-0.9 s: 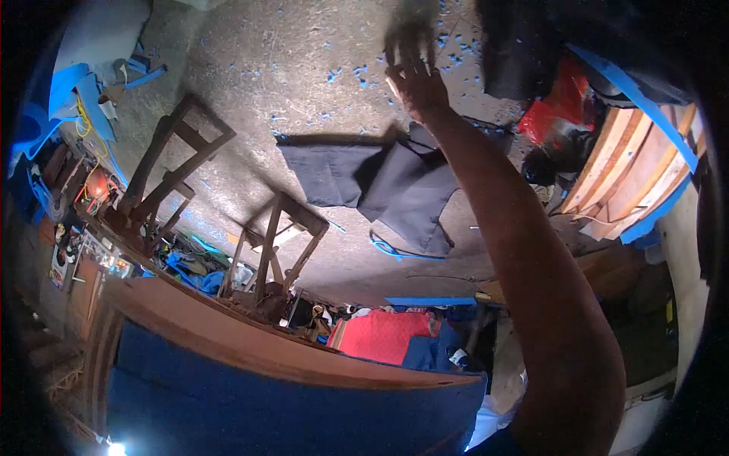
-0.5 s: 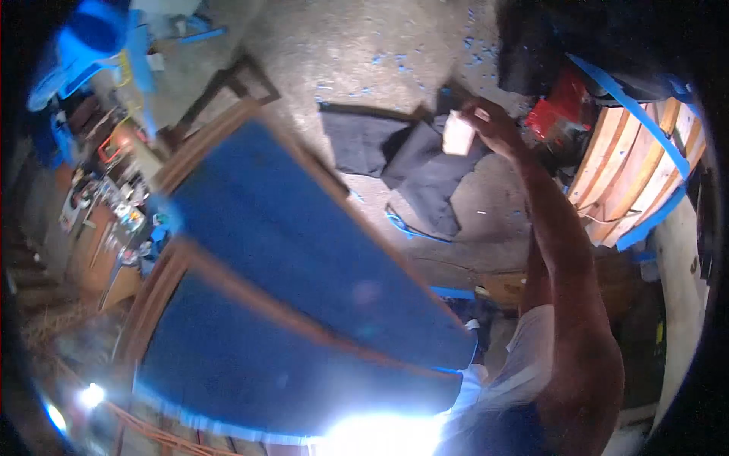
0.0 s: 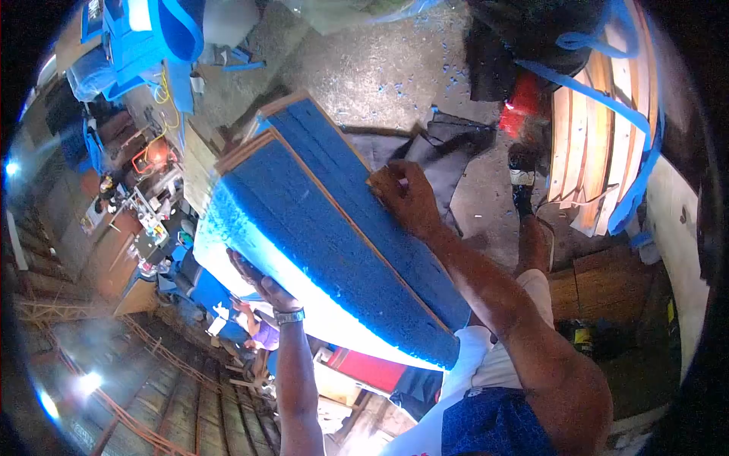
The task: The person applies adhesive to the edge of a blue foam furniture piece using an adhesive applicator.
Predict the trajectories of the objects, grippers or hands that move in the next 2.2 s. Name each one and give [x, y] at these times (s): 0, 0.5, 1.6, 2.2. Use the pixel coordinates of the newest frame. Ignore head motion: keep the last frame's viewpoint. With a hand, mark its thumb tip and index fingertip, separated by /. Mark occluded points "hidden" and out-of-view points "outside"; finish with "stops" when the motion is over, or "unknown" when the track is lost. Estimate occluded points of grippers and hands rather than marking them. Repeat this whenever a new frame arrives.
small wooden block applicator: [380, 184] [393, 176] [348, 133] [408, 234]
right hand: [382, 184]/[389, 162] [401, 198]/[396, 191] [347, 161]/[349, 121] [415, 249]/[415, 223]

